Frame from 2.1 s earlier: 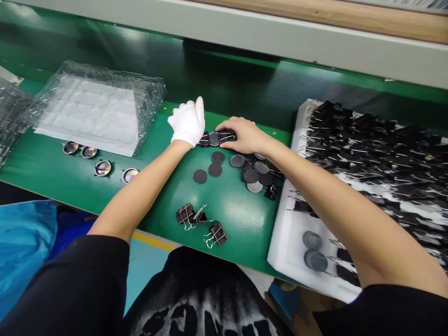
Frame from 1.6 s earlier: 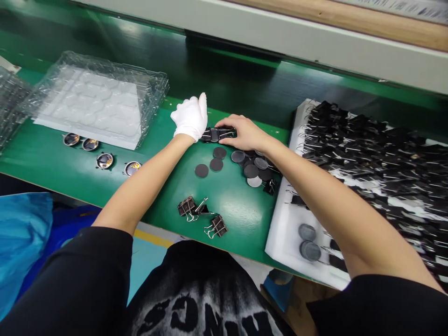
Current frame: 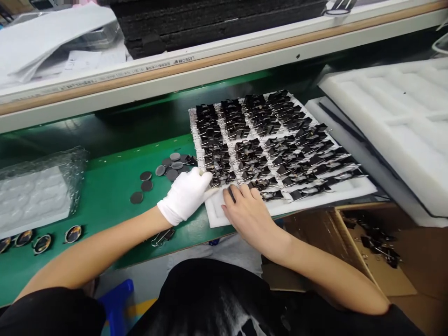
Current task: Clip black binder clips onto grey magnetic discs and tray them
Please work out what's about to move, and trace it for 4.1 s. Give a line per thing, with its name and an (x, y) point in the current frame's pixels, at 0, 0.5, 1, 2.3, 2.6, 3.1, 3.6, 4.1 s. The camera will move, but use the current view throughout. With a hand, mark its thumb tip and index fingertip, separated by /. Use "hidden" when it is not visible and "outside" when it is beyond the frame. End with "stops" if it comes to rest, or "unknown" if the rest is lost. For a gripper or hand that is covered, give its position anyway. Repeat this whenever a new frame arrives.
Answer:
grey round disc: (231, 194) (225, 199) (186, 212) (190, 193) (183, 193) (167, 208) (182, 195) (179, 179)
round metal watch case: (74, 233) (81, 234) (87, 235) (188, 195) (181, 195) (165, 211) (180, 198) (178, 181)
black binder clip: (165, 236) (165, 236) (165, 236) (165, 236) (166, 207) (168, 198) (167, 200) (174, 193)
left hand: (217, 188)/(206, 181) (96, 190)/(103, 178) (96, 240)/(85, 234) (165, 256)/(155, 228) (165, 209)/(151, 212) (157, 204)/(143, 209) (160, 214)/(137, 216) (169, 208)/(151, 217)
right hand: (234, 203)/(227, 194) (223, 203)/(217, 193) (187, 214)/(179, 204) (183, 190)/(186, 185) (180, 191)/(181, 188) (163, 211)/(165, 201) (178, 195)/(179, 191) (176, 179)/(175, 177)

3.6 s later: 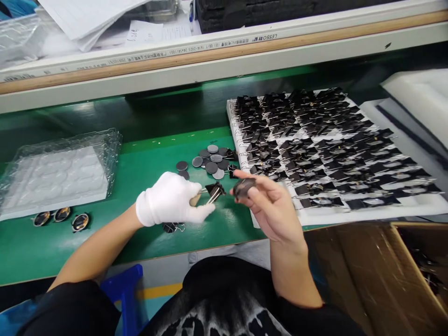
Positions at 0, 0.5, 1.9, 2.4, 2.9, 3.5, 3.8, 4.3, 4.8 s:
grey round disc: (244, 188) (233, 170) (229, 194) (227, 205) (225, 215) (230, 196) (231, 205) (178, 148) (172, 160)
round metal watch case: (243, 190) (232, 172) (229, 196) (227, 207) (225, 218) (230, 199) (230, 206) (174, 150) (168, 159)
black binder clip: (215, 191) (221, 185) (224, 205) hidden hidden (232, 208) (246, 205) (185, 143) (178, 154)
black binder clip: hidden hidden (211, 168) (211, 185) (211, 206) (214, 188) (167, 150) (160, 163) (166, 166)
left hand: (210, 206)/(185, 204) (219, 200)/(198, 207) (216, 180)/(199, 184) (213, 216)/(184, 211) (215, 225)/(183, 212) (207, 197)/(191, 203) (169, 152)/(161, 172) (149, 126)/(147, 138) (151, 134)/(149, 145)
right hand: (245, 187)/(244, 183) (237, 169)/(229, 167) (230, 192)/(227, 191) unknown

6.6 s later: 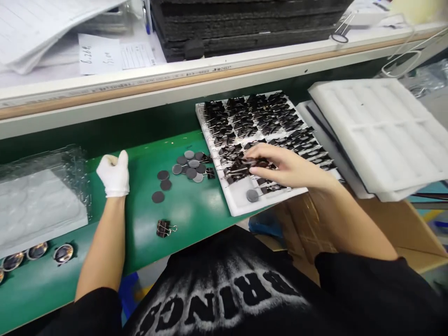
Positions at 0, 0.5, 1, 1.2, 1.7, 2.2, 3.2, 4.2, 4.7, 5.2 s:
grey round disc: (252, 195) (252, 195) (253, 196) (252, 195) (253, 199) (244, 202) (193, 202) (195, 197) (192, 197) (198, 198)
grey round disc: hidden hidden hidden hidden hidden hidden (179, 207) (187, 195) stops
round metal watch case: (64, 253) (64, 253) (64, 253) (64, 253) (64, 253) (64, 253) (64, 253) (126, 215) (178, 201) (198, 200)
right hand: (246, 170)/(243, 166) (249, 186)/(245, 184) (264, 196)/(256, 196) (265, 197)/(250, 195) (260, 198)/(256, 201) (241, 206)/(235, 201) (188, 205)/(185, 201) (189, 202)/(188, 199) (196, 195)/(194, 192) (200, 198)/(198, 189)

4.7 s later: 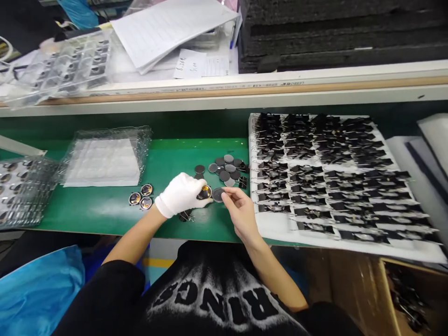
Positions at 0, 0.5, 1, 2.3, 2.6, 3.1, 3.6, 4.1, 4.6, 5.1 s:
grey round disc: (218, 194) (224, 197) (230, 200) (250, 215) (256, 219) (265, 215) (261, 221) (262, 214) (264, 216) (255, 213)
round metal watch case: (204, 192) (224, 198) (230, 201) (255, 217) (261, 222) (270, 218) (266, 223) (267, 216) (271, 219) (262, 217)
black binder clip: (243, 183) (243, 183) (243, 183) (235, 202) (239, 207) (241, 216) (244, 224) (265, 207) (265, 214) (260, 212)
black binder clip: (244, 167) (244, 167) (244, 167) (244, 167) (244, 167) (244, 167) (244, 167) (245, 165) (245, 188) (242, 196)
left hand: (210, 196)/(200, 186) (205, 186)/(203, 174) (197, 191)/(187, 181) (223, 208)/(217, 208) (236, 216)/(222, 216) (237, 226)/(219, 226) (239, 234)/(218, 229) (246, 170)/(246, 160) (252, 189)/(249, 186) (234, 204)/(235, 191)
right hand: (222, 193)/(221, 190) (226, 197)/(226, 189) (233, 200)/(234, 195) (251, 220)/(249, 211) (258, 224)/(253, 217) (266, 215)/(257, 202) (261, 225)/(250, 213) (265, 219)/(261, 205) (261, 221)/(262, 208) (254, 224)/(252, 208)

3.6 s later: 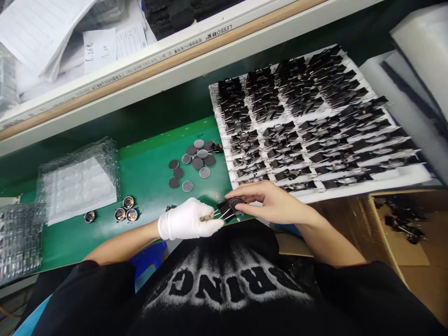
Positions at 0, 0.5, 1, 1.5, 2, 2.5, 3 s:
grey round disc: (235, 203) (230, 199) (232, 199) (222, 201) (249, 173) (236, 183) (247, 208)
round metal watch case: (235, 206) (229, 201) (232, 201) (221, 202) (248, 175) (236, 185) (247, 210)
black binder clip: (225, 209) (237, 189) (239, 197) (233, 199) (262, 164) (247, 174) (264, 208)
black binder clip: (216, 147) (216, 148) (214, 175) (214, 184) (218, 189) (227, 191) (234, 209)
left hand: (219, 222)/(198, 223) (218, 153)/(216, 143) (219, 174)/(218, 171) (207, 195)/(207, 180) (214, 198)/(198, 206) (227, 201)/(214, 213) (228, 191)/(232, 210)
right hand: (236, 208)/(224, 199) (232, 203)/(230, 188) (231, 205)/(228, 193) (221, 212)/(218, 196) (249, 174)/(250, 171) (239, 182)/(240, 174) (242, 215)/(246, 201)

